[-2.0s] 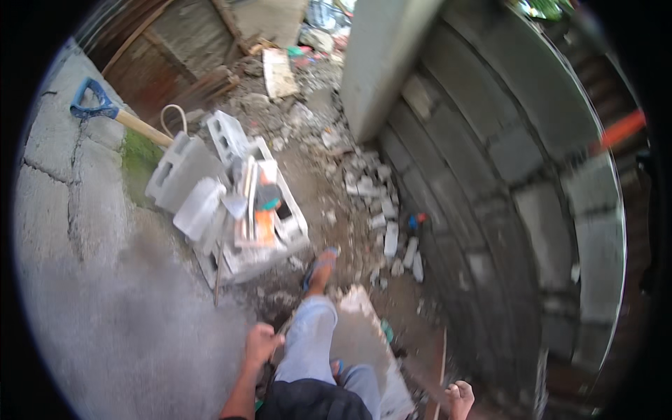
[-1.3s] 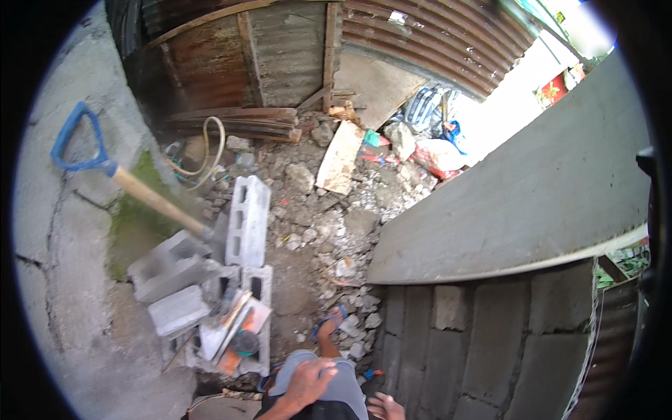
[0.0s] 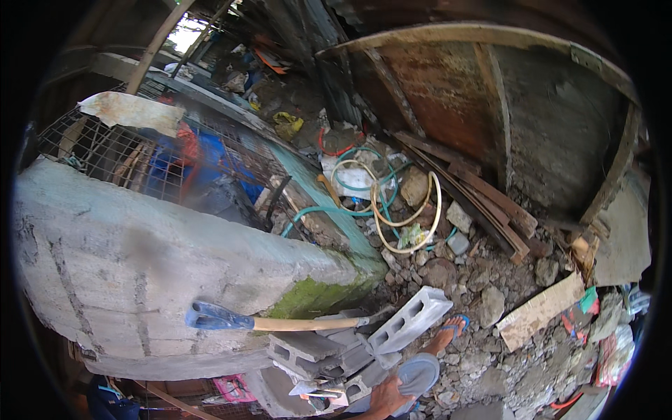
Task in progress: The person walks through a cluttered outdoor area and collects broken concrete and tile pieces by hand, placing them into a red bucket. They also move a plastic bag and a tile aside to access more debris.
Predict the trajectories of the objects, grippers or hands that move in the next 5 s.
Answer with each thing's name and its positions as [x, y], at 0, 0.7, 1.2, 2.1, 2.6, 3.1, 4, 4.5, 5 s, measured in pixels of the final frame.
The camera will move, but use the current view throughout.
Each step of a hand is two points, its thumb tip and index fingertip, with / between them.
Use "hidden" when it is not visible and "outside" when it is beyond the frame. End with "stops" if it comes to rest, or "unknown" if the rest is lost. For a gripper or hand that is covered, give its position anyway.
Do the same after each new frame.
red plastic bucket with colorful label: hidden hidden hidden hidden hidden hidden [458, 386] [442, 413] [438, 411]
white rubble chunk: [453, 392] [453, 392] [453, 392] [453, 392] [458, 391] [490, 375] stops
left hand: [413, 391]/[403, 376] [437, 384]/[437, 367] [448, 407]/[450, 399] [453, 396]/[450, 397] [454, 390]/[449, 393] [486, 387]/[480, 389] [473, 376]/[470, 372] [480, 374]/[477, 370] [472, 379]/[468, 374]
right hand: outside outside [444, 408]/[442, 404] [453, 403]/[455, 394] [452, 396]/[450, 392] [452, 398]/[452, 399] [446, 400]/[446, 404] outside outside

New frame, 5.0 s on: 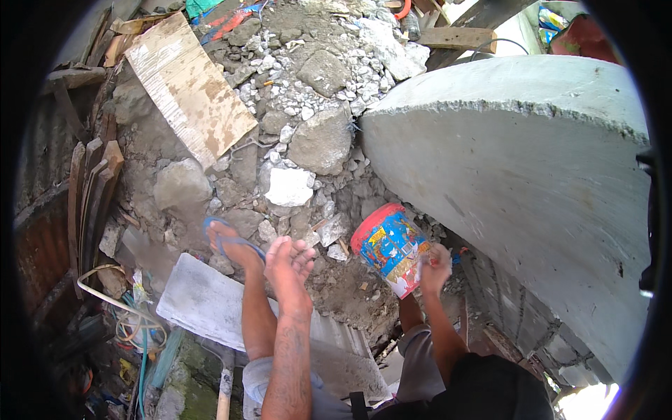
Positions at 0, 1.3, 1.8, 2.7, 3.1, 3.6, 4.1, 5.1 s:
red plastic bucket with colorful label: [393, 250] [277, 277] [153, 170] [84, 269] hidden hidden hidden hidden
left hand: [285, 240]/[285, 239] [193, 295]/[200, 295] [119, 255]/[139, 235] [45, 319]/[62, 315] unknown
right hand: [425, 256]/[436, 247] [481, 309]/[482, 285] unknown

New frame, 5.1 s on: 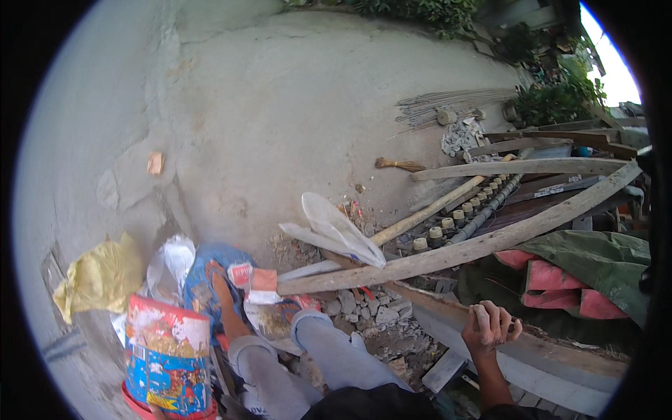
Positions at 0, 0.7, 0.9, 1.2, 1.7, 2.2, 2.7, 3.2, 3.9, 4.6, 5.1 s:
red plastic bucket with colorful label: [168, 359] [144, 162] [216, 82] [338, 62] [436, 62] [408, 38] [433, 57] [461, 78] [429, 74] [422, 140] [420, 146]
left hand: [161, 354]/[154, 355] [135, 167]/[125, 162] [224, 83]/[219, 75] [347, 60]/[348, 53] [445, 56]/[451, 55] [418, 37]/[418, 31] [444, 54]/[444, 54] [465, 71]/[469, 72] [438, 72]/[441, 75] [419, 122]/[424, 130] [421, 110]/[423, 116]
right hand: [478, 309]/[479, 311] [430, 237]/[436, 234] [359, 195]/[363, 196] [372, 191]/[370, 192] [367, 168]/[363, 170] [484, 125]/[484, 128] [400, 64]/[395, 61] [397, 54]/[393, 55] [386, 66]/[380, 68] [388, 55]/[382, 56] [357, 50]/[353, 52]

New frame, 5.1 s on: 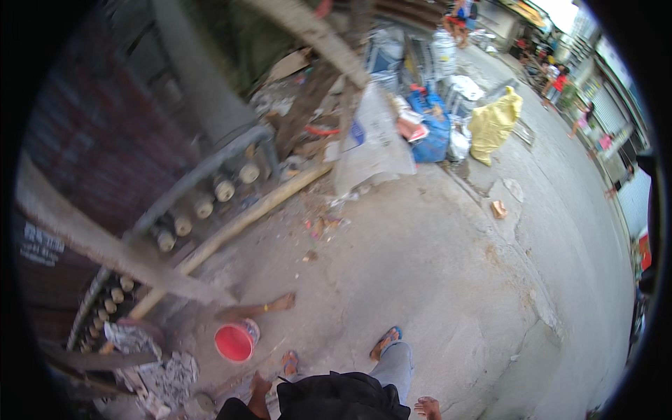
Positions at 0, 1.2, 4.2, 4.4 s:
metal masonry trowel: hidden hidden [152, 65] [191, 49]
left hand: [271, 379]/[262, 372] [419, 129]/[409, 139] unknown
right hand: [419, 398]/[417, 397] [485, 177]/[485, 188] [163, 63]/[161, 62] [199, 48]/[201, 49]

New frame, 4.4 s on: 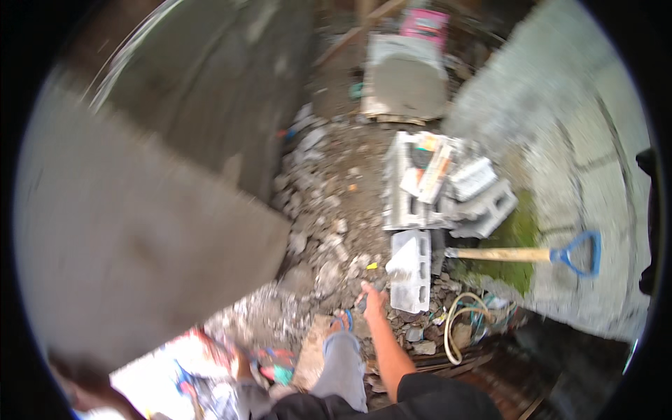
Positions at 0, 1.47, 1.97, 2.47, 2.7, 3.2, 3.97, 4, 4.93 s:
metal masonry trowel: [393, 270] [144, 390] [120, 375] [91, 343] [98, 322] [112, 318] [134, 209] [138, 209] [164, 92]
right hand: [365, 280]/[364, 283] [155, 409]/[153, 404] [130, 397]/[129, 394] [95, 353]/[96, 352] [109, 343]/[109, 341] [116, 335]/[118, 333] [131, 227]/[135, 227] [133, 225]/[137, 226] [156, 103]/[160, 102]

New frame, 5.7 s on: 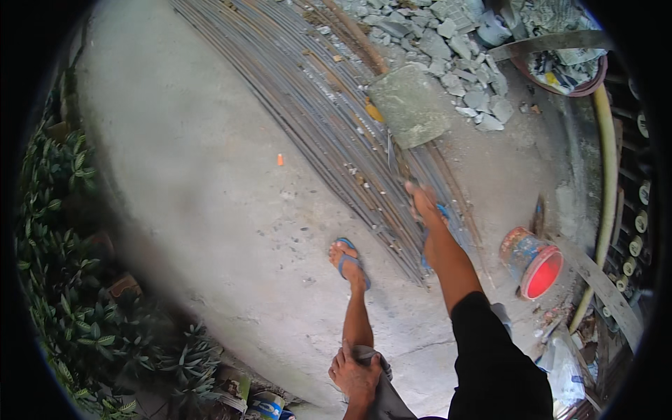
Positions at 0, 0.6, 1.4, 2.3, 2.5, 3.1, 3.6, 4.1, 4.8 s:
red plastic bucket with colorful label: [531, 264] [531, 264] [531, 264] [527, 267] [535, 264] outside [306, 69] [342, 50] [345, 46]
metal masonry trowel: [400, 168] [365, 193] [476, 202] [525, 311] [544, 308] [544, 186] [519, 150] [521, 139] [521, 139]
flat broken concrete piece: [501, 108] [501, 108] [501, 108] [501, 108] [501, 108] [501, 108] [501, 108] [496, 94] [347, 55]
left hand: [377, 356]/[344, 342] [374, 356]/[348, 341] [366, 329]/[333, 311] [535, 263]/[534, 240] [540, 244]/[539, 237] outside [265, 50]/[255, 31] [314, 29]/[295, 11] [322, 21]/[296, 10]
right hand: [408, 184]/[410, 193] [378, 207]/[389, 205] [466, 208]/[470, 199] [524, 308]/[520, 306] [529, 308]/[526, 304] [534, 221]/[538, 218] [511, 177]/[525, 172] [491, 101]/[500, 89] [454, 47]/[463, 33]

